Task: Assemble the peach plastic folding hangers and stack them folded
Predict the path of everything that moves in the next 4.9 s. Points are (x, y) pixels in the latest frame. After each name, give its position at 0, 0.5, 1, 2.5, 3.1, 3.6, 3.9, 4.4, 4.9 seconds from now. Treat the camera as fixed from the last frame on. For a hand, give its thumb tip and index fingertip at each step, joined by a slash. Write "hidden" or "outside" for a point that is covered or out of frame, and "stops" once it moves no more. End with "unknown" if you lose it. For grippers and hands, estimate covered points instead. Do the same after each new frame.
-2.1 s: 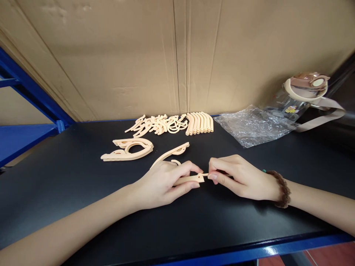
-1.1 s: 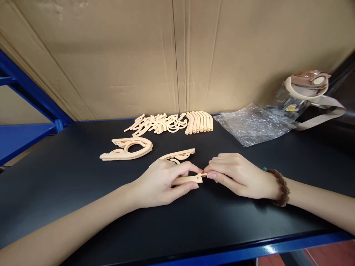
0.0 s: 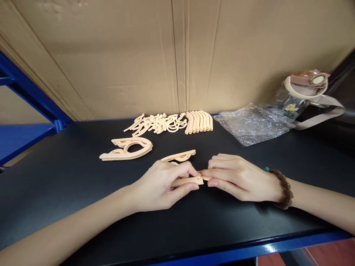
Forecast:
peach folding hanger: (176, 163) (176, 164) (176, 169) (181, 169) (181, 172) (180, 170) (189, 171) (198, 167) (194, 168)
left hand: (195, 186)/(197, 182) (196, 188)/(197, 184) (197, 184)/(195, 171) (180, 162)/(187, 146) (178, 157)/(183, 144) (170, 150)/(183, 141) (163, 162)/(186, 143) (182, 167)/(192, 147) (191, 184)/(195, 149)
right hand: (210, 184)/(201, 182) (209, 190)/(200, 176) (209, 190)/(201, 176) (213, 180)/(204, 184) (207, 204)/(195, 182) (216, 189)/(192, 184) (218, 164)/(198, 167) (211, 155)/(203, 152) (206, 164)/(204, 157)

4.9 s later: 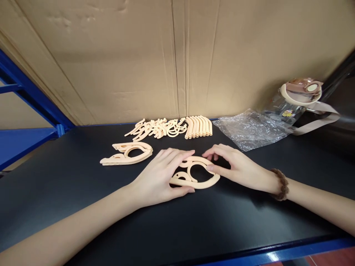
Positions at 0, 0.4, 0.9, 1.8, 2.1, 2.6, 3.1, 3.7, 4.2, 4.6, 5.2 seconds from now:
peach folding hanger: (194, 173) (194, 166) (195, 168) (125, 145) (127, 147) (130, 148) stops
left hand: (192, 189)/(196, 154) (191, 182)/(194, 150) (191, 183)/(194, 152) (124, 155)/(129, 133) (123, 156)/(129, 131) (125, 158)/(131, 133) (126, 158)/(133, 134) (120, 159)/(127, 139) (121, 160)/(127, 139) (121, 160)/(127, 141) (119, 162)/(126, 137)
right hand: (207, 168)/(204, 161) (209, 166)/(215, 171) (209, 168)/(214, 173) (206, 165)/(199, 167) (206, 165)/(200, 167) stops

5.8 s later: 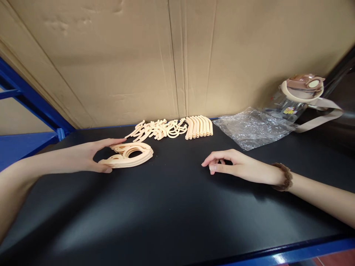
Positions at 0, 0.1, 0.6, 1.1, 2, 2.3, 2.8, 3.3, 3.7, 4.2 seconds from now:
pair of peach hanger end clips: hidden hidden (134, 131) (137, 129) (142, 109) (195, 154) (198, 165) (196, 167) stops
left hand: (115, 165)/(123, 139) (115, 165)/(123, 139) (118, 150)/(122, 133) (140, 129)/(130, 134) (142, 118)/(135, 121) (181, 163)/(175, 168) (185, 173)/(186, 176) (189, 174)/(189, 172) (188, 172)/(190, 172) (185, 171)/(190, 171)
right hand: (210, 169)/(204, 168) (210, 169)/(204, 168) (210, 169)/(203, 168) (212, 167)/(204, 167) (214, 167)/(206, 167) (213, 164)/(203, 145) (210, 167)/(204, 162) (209, 168)/(204, 163) (209, 168)/(204, 168) (210, 169)/(201, 163)

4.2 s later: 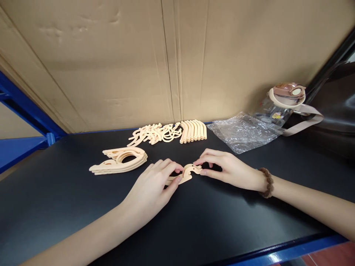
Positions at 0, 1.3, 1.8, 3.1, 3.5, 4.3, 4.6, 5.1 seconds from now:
pair of peach hanger end clips: (188, 172) (185, 173) (187, 173) (194, 194) stops
curved peach hanger arm: (201, 129) hidden (198, 137) (192, 164) (192, 167) stops
curved peach hanger arm: (204, 129) hidden (199, 134) (193, 159) stops
left hand: (178, 176)/(183, 175) (176, 169)/(181, 165) (185, 186)/(193, 172) (176, 170)/(171, 169) (170, 164)/(169, 166) (177, 164)/(169, 165) (167, 142)/(165, 144) (167, 141)/(165, 144)

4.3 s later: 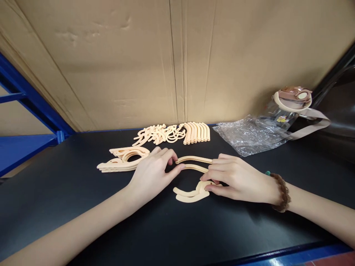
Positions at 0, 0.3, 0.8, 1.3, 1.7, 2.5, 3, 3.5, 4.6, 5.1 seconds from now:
curved peach hanger arm: (198, 168) (198, 168) (198, 168) (198, 168) (198, 168) (198, 168) (198, 168) (201, 170) (183, 142) (170, 179)
peach hanger hook: hidden (174, 134) (176, 133) (181, 124) (206, 149) (199, 165) (202, 166) (216, 147) (216, 152) (212, 158)
left hand: (182, 164)/(175, 165) (172, 142)/(170, 144) (172, 141)/(170, 144) (181, 142)/(180, 144) (202, 182)/(196, 180) (184, 160)/(192, 160) (191, 170)/(201, 157) (186, 171)/(178, 170) (168, 138)/(171, 144) (176, 147)/(183, 149)
right hand: (207, 184)/(203, 186) (208, 189)/(205, 188) (209, 198)/(203, 187) (207, 190)/(205, 184) (217, 160)/(212, 136) (210, 181)/(199, 173) (209, 200)/(197, 171) (209, 166)/(210, 157) (212, 154)/(204, 150) (208, 168)/(200, 153)

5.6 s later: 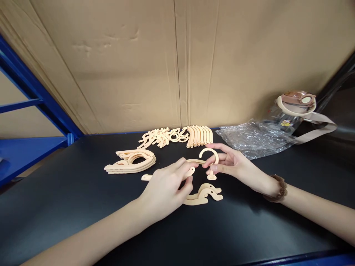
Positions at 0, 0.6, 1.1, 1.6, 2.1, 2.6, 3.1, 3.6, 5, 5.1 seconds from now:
curved peach hanger arm: (169, 174) (182, 173) (184, 172) (183, 172) (181, 172) (181, 173) (182, 175) (183, 174) (180, 174) (178, 174)
left hand: (189, 177)/(196, 173) (198, 182)/(195, 186) (202, 184)/(200, 183) (199, 181)/(199, 180) (200, 181)/(199, 180) (200, 181)/(198, 180) (201, 182)/(199, 180) (202, 182)/(200, 180) (198, 181)/(197, 180) (196, 179)/(198, 173)
right hand: (211, 168)/(205, 147) (214, 164)/(211, 159) (210, 170)/(210, 168) (210, 167)/(213, 166) (207, 171)/(213, 169) (212, 160)/(208, 153) (209, 165)/(203, 157) (208, 168)/(208, 162) (207, 168)/(205, 148) (210, 163)/(207, 146)

